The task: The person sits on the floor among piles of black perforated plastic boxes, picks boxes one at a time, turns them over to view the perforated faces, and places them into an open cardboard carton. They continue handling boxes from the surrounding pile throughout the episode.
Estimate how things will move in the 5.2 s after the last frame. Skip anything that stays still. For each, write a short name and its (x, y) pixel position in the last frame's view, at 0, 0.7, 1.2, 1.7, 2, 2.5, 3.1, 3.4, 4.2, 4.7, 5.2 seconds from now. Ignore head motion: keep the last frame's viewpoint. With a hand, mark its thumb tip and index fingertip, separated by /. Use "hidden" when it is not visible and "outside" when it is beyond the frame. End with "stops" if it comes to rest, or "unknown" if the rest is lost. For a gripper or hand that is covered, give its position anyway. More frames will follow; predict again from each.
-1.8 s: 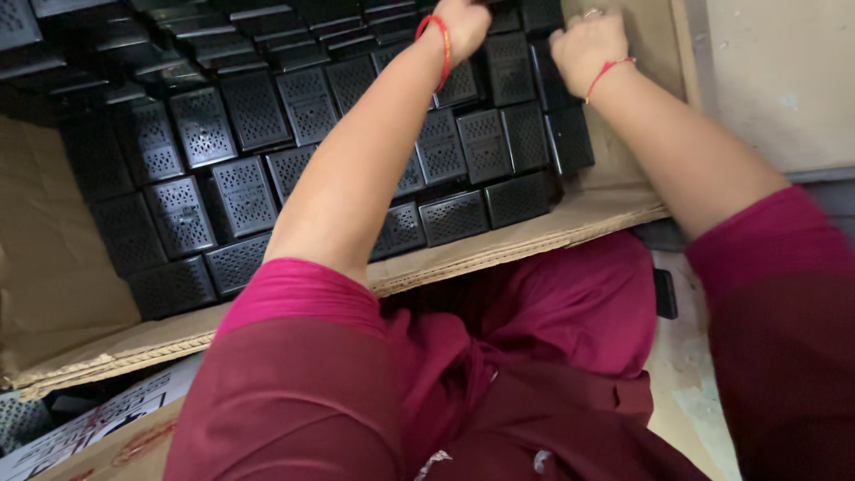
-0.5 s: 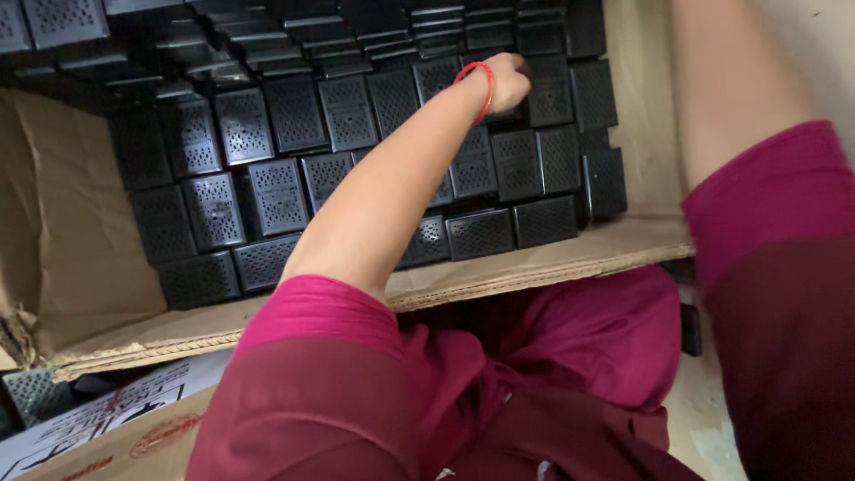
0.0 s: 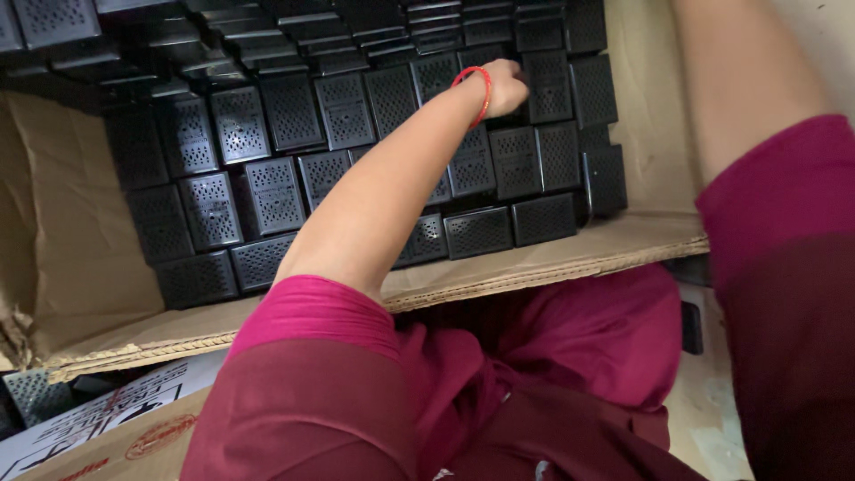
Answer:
left hand: (520, 89)/(525, 80) (532, 86)/(545, 85) (505, 117)/(515, 122) (472, 106)/(469, 61) (492, 130)/(484, 79) (329, 129)/(276, 83) (287, 119)/(250, 107) (221, 278)/(192, 219) outside/(161, 477) outside (247, 448)/outside

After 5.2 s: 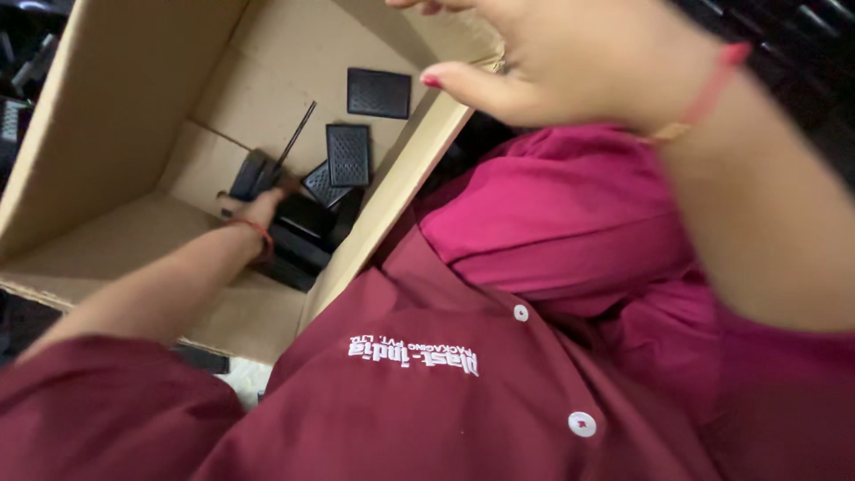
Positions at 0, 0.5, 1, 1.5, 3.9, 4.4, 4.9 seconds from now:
stack of black perforated plastic boxes: (297, 247) (297, 247) (295, 251) (409, 98) (513, 15) (712, 17) outside
stack of black perforated plastic boxes: hidden (277, 129) (277, 129) (277, 129) (346, 160) outside outside
left hand: (285, 182)/(221, 189) (326, 213)/(306, 217) (302, 244)/(291, 208) (419, 82)/(390, 23) (360, 155)/(354, 136) outside outside
right hand: (433, 87)/(415, 7) (493, 93)/(474, 41) (500, 105)/(473, 53) (445, 107)/(451, 20) outside (800, 31)/outside outside

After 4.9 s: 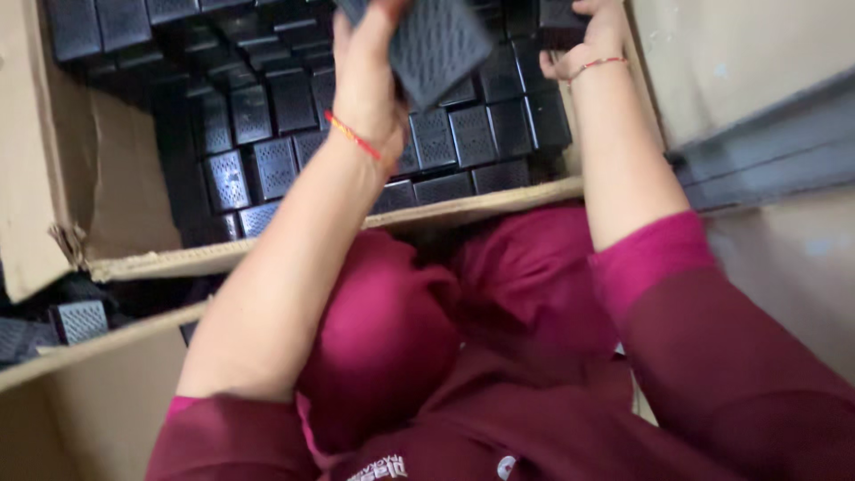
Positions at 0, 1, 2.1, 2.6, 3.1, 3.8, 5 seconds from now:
stack of black perforated plastic boxes: (430, 43) (469, 46) (545, 1) outside hidden hidden hidden
stack of black perforated plastic boxes: hidden hidden hidden hidden hidden (240, 277) outside
left hand: outside (462, 12)/(407, 4) (485, 29)/(430, 2) (478, 41)/(418, 9) (199, 209)/(194, 202) (248, 278)/(193, 280) (397, 269)/(368, 223)
right hand: outside/(564, 3) outside outside outside outside (333, 256)/(279, 233) outside

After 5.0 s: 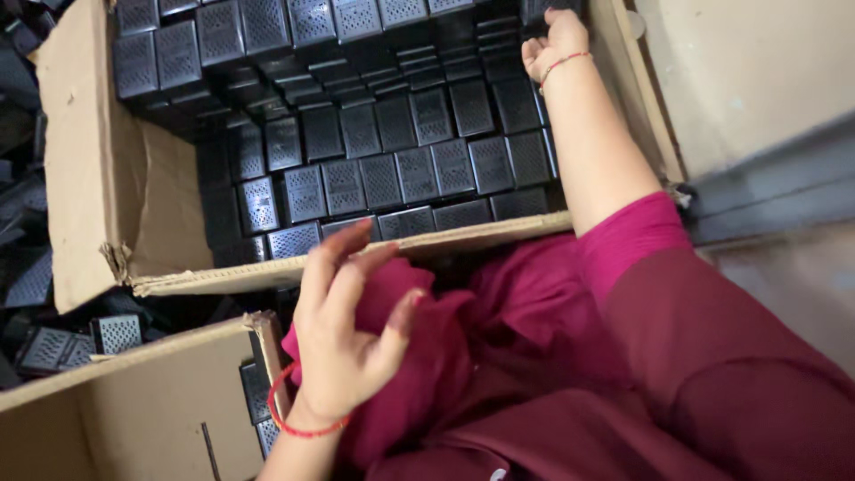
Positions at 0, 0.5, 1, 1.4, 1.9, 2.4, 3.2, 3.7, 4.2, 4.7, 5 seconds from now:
stack of black perforated plastic boxes: (279, 354) (279, 354) (279, 354) (279, 354) (249, 355) (273, 358) (282, 357) (230, 441) (221, 406) (212, 373) (197, 385)
small bunch of black perforated plastic boxes: hidden hidden hidden hidden (302, 421) (302, 421) (302, 421) (302, 421) (311, 398) (308, 391) (291, 423)
left hand: (414, 292)/(387, 247) (418, 295)/(391, 259) (213, 353)/(193, 351) (323, 324)/(273, 328) (279, 332)/(248, 312) (294, 348)/(245, 323) (301, 338)/(272, 341) (254, 338)/(259, 311) (330, 430)/(296, 406) (320, 380)/(294, 386) (303, 411)/(293, 392)
right hand: outside/(542, 6) outside/(563, 6) (225, 301)/(235, 282) (299, 301)/(278, 266) (299, 309)/(272, 282) (295, 308)/(278, 276) (292, 324)/(236, 291) (285, 307)/(292, 303) unknown

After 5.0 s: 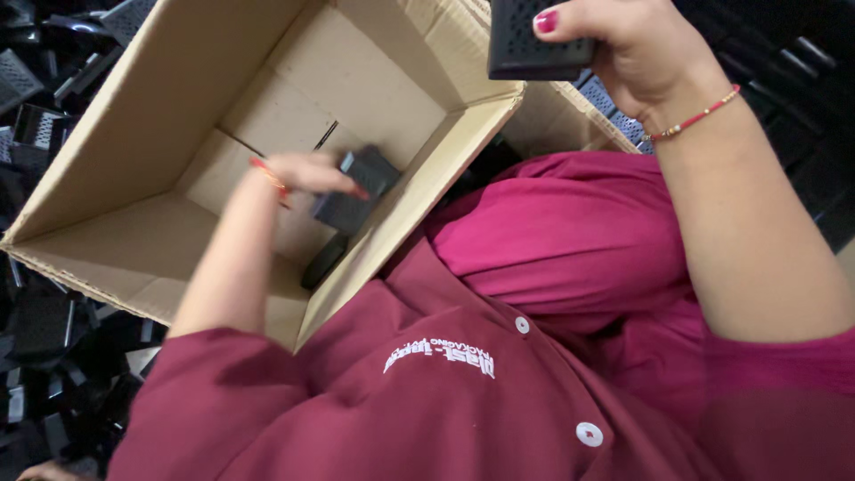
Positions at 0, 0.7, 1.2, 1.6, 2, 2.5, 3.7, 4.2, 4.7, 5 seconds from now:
stack of black perforated plastic boxes: (540, 37) (712, 169) (641, 219) (704, 212) (662, 50) outside (513, 1) outside hidden hidden
small bunch of black perforated plastic boxes: (355, 190) outside (749, 135) outside outside hidden hidden hidden hidden hidden
left hand: (363, 194)/(365, 177) (599, 232)/outside (549, 316)/(652, 63) (596, 304)/(776, 29) (690, 14)/outside outside unknown
right hand: (555, 24)/(544, 14) (660, 234)/outside (769, 193)/(677, 137) (596, 288)/(744, 150) (703, 63)/(724, 2) outside outside (649, 91)/(622, 89) (588, 210)/(577, 166) (609, 150)/(572, 138)

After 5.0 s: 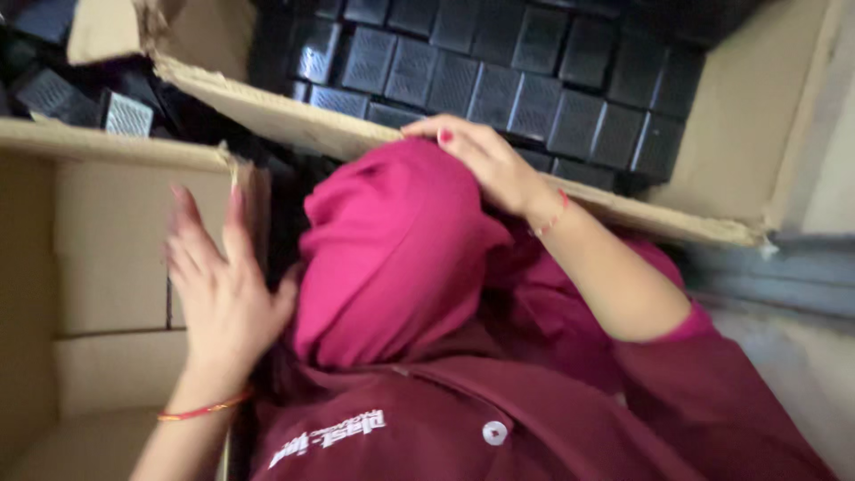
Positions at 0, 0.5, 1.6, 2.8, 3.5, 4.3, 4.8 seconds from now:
small open cardboard carton: (114, 307) (96, 359) (22, 378) (61, 327) stops
left hand: (296, 261)/(225, 178) (144, 305)/(127, 235) (57, 321)/(30, 271) (320, 203)/(323, 193) (364, 249)/(365, 238) (373, 269)/(372, 256) (360, 244)/(357, 232)
right hand: (441, 135)/(409, 136) (471, 116)/(440, 115) (471, 197)/(439, 166) (421, 225)/(389, 194) (410, 206)/(401, 196) (425, 203)/(412, 188) (425, 197)/(413, 186)

